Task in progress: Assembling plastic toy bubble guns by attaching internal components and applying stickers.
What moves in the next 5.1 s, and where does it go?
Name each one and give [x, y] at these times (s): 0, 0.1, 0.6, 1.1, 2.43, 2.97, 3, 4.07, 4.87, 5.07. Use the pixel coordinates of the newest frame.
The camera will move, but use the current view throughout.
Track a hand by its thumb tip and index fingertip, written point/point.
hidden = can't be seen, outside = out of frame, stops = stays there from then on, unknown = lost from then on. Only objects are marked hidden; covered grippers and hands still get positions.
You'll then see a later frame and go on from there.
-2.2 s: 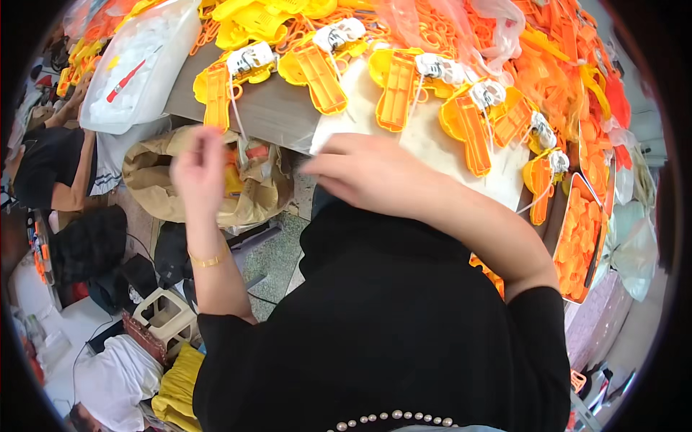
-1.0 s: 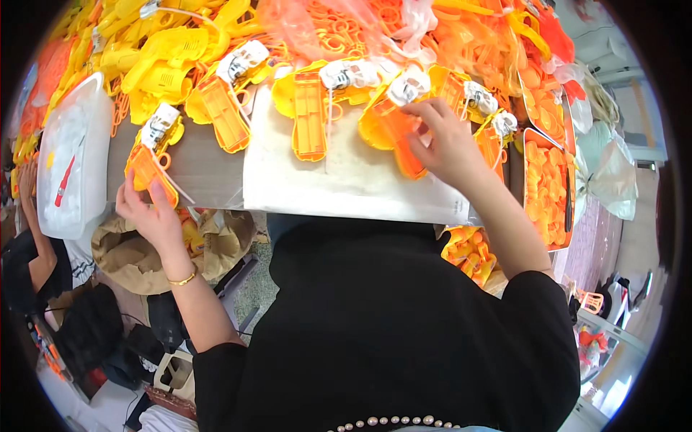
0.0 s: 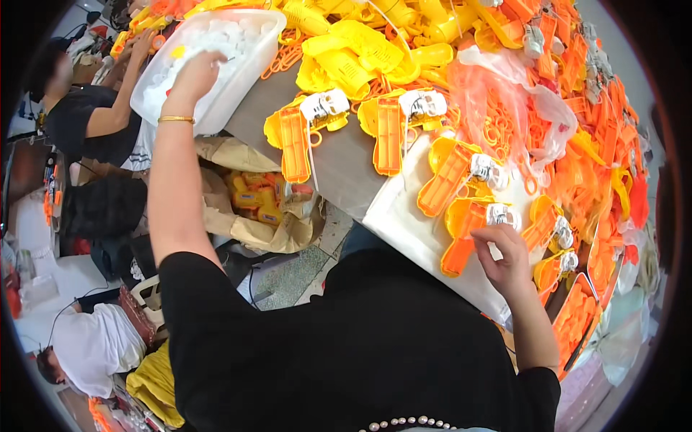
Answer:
yellow and orange bubble gun body: [469, 229] [470, 229] [464, 232] [448, 242] [448, 242] [448, 242] [448, 242] [458, 221] [457, 227] [458, 228]
small translucent white plastic fan wheel: hidden hidden [229, 59] [467, 186] [494, 218] [504, 218] [506, 215] [503, 226] [490, 246] [490, 247]
left hand: [214, 67]/[221, 60] [225, 68]/[232, 63] [218, 64]/[219, 60] [458, 193]/[460, 185] [491, 216]/[497, 213] [495, 218]/[501, 211] [495, 216]/[500, 210] [476, 234]/[502, 210] [474, 242]/[497, 218] [475, 241]/[498, 219]
right hand: [477, 244]/[476, 236] [484, 239]/[482, 231] [470, 236]/[477, 231] [469, 203]/[476, 194] [495, 224]/[501, 208] [506, 225]/[512, 211] [509, 225]/[516, 210] [498, 250]/[502, 247] [490, 262]/[495, 259] [491, 259]/[496, 259]

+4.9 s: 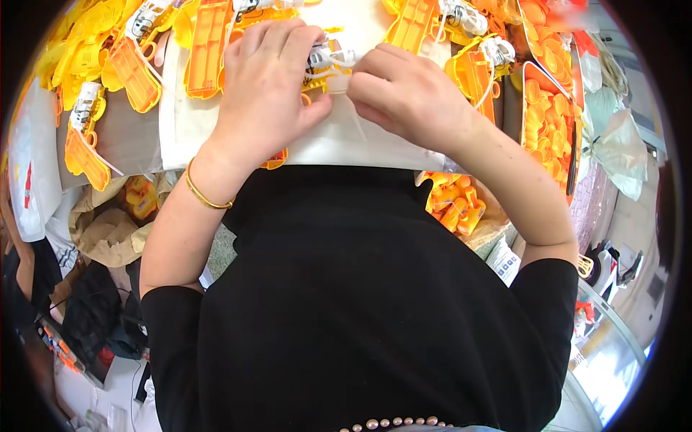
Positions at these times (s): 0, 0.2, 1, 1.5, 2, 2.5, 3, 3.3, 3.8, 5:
small translucent white plastic fan wheel: [342, 80] [339, 81] [339, 84] [355, 58] [339, 78] hidden hidden hidden hidden hidden
left hand: [320, 89]/[319, 40] [318, 87]/[321, 40] [320, 87]/[327, 38] [305, 116]/[311, 84] [297, 103]/[312, 81] [304, 111]/[318, 86] unknown
right hand: [361, 99]/[359, 92] [356, 96]/[358, 91] [358, 96]/[361, 89] [351, 32]/[361, 43] [337, 107]/[343, 117] [376, 81]/[378, 88] outside outside unknown

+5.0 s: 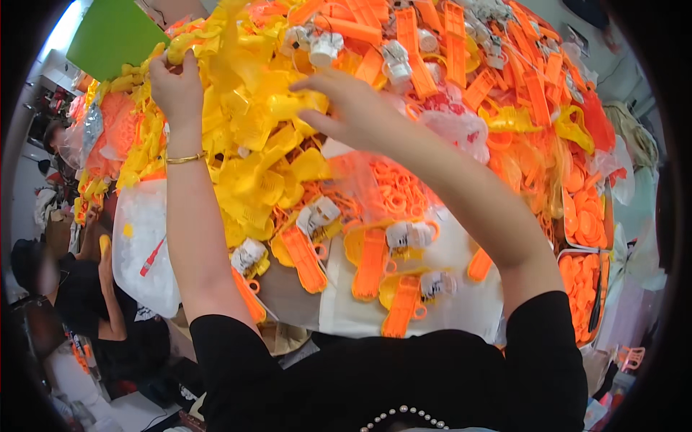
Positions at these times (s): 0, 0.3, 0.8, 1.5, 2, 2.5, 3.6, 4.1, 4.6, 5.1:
yellow and orange bubble gun body: [408, 299] [408, 299] [408, 299] [403, 303] [397, 303] [404, 298] [386, 304] [446, 308] [426, 313] [384, 294]
yellow vented gun shell half: [238, 70] [204, 80] [382, 275] [432, 285] [424, 285] [426, 284] [374, 324] [450, 329] [428, 332] [383, 303]
yellow plastic gun shell half: [186, 49] [149, 83] [261, 284] hidden hidden hidden hidden hidden hidden hidden
left hand: [193, 52]/[178, 60] [175, 82]/[158, 96] [252, 305]/[257, 267] [417, 306]/[415, 268] [411, 303]/[410, 268] [411, 304]/[413, 265] [403, 356]/[394, 294] [427, 350]/[419, 302] [433, 351]/[432, 299] [379, 309]/[380, 261]
right hand: [304, 120]/[295, 91] [279, 114]/[280, 78] [367, 254]/[349, 172] [448, 293]/[441, 263] [440, 295]/[436, 264] [454, 305]/[458, 286] [446, 355]/[443, 319] [481, 324]/[479, 278] [464, 313]/[463, 287] [499, 149]/[499, 138]

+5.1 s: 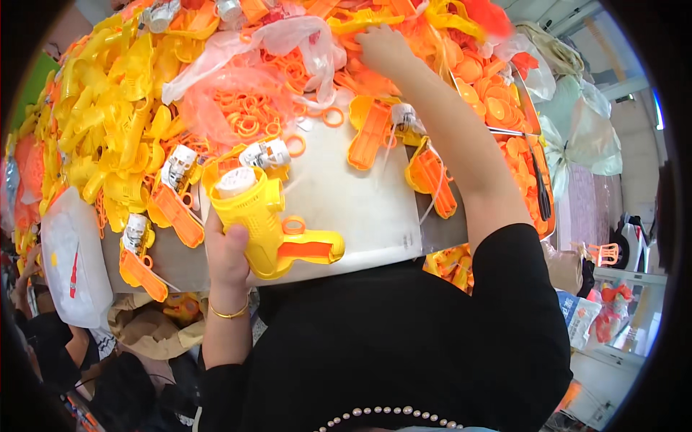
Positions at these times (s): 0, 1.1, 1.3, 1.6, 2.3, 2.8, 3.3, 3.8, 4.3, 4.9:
yellow and orange bubble gun body: [263, 225] [299, 259] [298, 263] [306, 262] [299, 262] [296, 256] [260, 245] [279, 245] [289, 240] [347, 209]
yellow vented gun shell half: [253, 229] [292, 262] [292, 260] [300, 255] [283, 253] [287, 257] [246, 241] [267, 241] [273, 240] [305, 188]
large orange nozzle ring: hidden [311, 230] [309, 221] [301, 213] [276, 193] [285, 219] [237, 204] [264, 203] [258, 207] [317, 176]
small orange collar ring: hidden hidden hidden hidden hidden hidden [343, 237] [308, 227] [306, 229] [332, 182]
left hand: [239, 231]/[243, 187] [319, 275]/[287, 206] [306, 263]/[287, 189] [291, 245]/[273, 173] [251, 221]/[261, 172] [300, 261]/[272, 196] [284, 235]/[225, 183] [306, 240]/[244, 178] [301, 243]/[236, 185] [366, 240]/[369, 205]
right hand: [359, 50]/[358, 41] [336, 256]/[288, 214] [328, 250]/[287, 222] [316, 237]/[285, 216] [290, 240]/[284, 187] [329, 131]/[327, 125] [344, 224]/[335, 214] [317, 227]/[299, 214] [338, 267]/[305, 196] [473, 146]/[480, 143]

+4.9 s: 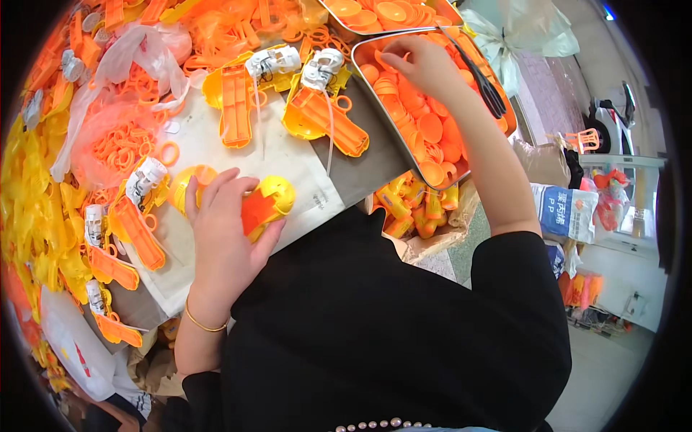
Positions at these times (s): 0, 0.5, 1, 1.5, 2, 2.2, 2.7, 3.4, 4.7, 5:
yellow and orange bubble gun body: [236, 197] [227, 202] [226, 202] [229, 192] [221, 194] [226, 193] [246, 201] [218, 209] [221, 206] [242, 199]
yellow vented gun shell half: [182, 197] [175, 204] [175, 208] [185, 206] [182, 205] [235, 220] [260, 232] [175, 230] [176, 223] [246, 220]
large orange nozzle ring: [189, 178] [178, 188] [173, 194] [171, 196] [168, 196] [159, 198] [183, 203] [165, 223] [166, 216] [181, 201]
small orange collar ring: [208, 176] [198, 179] [188, 182] [192, 178] [189, 177] [193, 178] [204, 181] [179, 203] [185, 194] [211, 178]
small orange oval end cap: hidden hidden [379, 50] [281, 168] [267, 164] [260, 162] [277, 139] [256, 180] [252, 180] [286, 141]
left hand: [274, 220]/[255, 183] [267, 215]/[246, 173] [281, 214]/[245, 167] [291, 192]/[262, 148] [292, 196]/[259, 154] [285, 213]/[230, 164] [285, 239]/[249, 195] [270, 205]/[232, 165] [276, 206]/[240, 166] [283, 250]/[256, 212]
right hand: [383, 63]/[393, 58] [385, 57]/[390, 37] [364, 60]/[368, 67] [263, 178]/[277, 150] [210, 131]/[211, 132] [237, 172]/[232, 152] [262, 164]/[255, 150] [241, 199]/[218, 142] [200, 106]/[197, 137] [272, 118]/[272, 136]

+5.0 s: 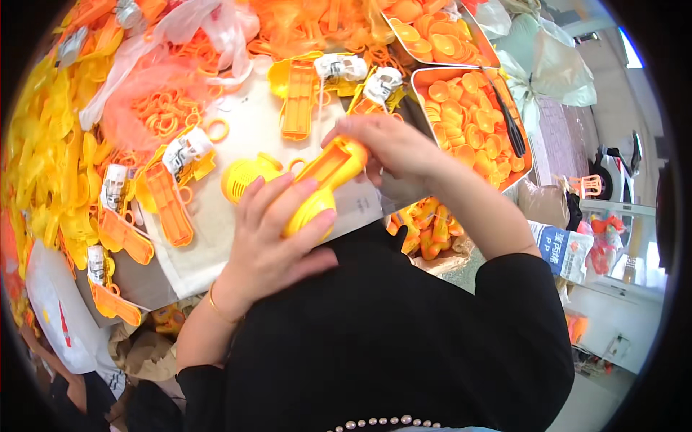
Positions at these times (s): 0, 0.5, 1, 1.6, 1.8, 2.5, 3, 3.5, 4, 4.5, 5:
yellow and orange bubble gun body: [297, 189] [279, 200] [297, 207] [308, 209] [310, 202] [282, 216] [305, 225] [277, 202] [287, 220] [270, 214] [268, 216]
yellow vented gun shell half: [297, 211] [272, 220] [289, 223] [307, 212] [308, 205] [281, 219] [304, 227] [273, 198] [283, 218] [264, 211] [264, 212]
large orange nozzle ring: [231, 178] hidden hidden hidden hidden hidden [242, 293] hidden hidden hidden hidden
small orange oval end cap: [353, 144] [329, 151] hidden hidden hidden [325, 215] [349, 233] [334, 219] [341, 240] [324, 239] [320, 249]
round orange dome cap: hidden [398, 60] [304, 197] [327, 196] [334, 195] [303, 197] [330, 207] [306, 168] [321, 194] [310, 191] [297, 189]
left hand: [327, 246]/[322, 203] [302, 243]/[249, 167] [327, 221]/[296, 170] [338, 213]/[315, 159] [332, 221]/[301, 161] [303, 249]/[267, 212] [322, 249]/[283, 215] [280, 233]/[243, 177] [281, 242]/[241, 191] [267, 237]/[235, 197] [266, 246]/[232, 193]
right hand: [341, 120]/[329, 136] [386, 67]/[378, 69] [260, 199]/[228, 147] [247, 175]/[220, 142] [276, 155]/[254, 132] [276, 181]/[297, 175] [283, 172]/[294, 162] [328, 36]/[320, 32] [265, 205]/[265, 189] [284, 224]/[246, 179] [293, 127]/[289, 100]

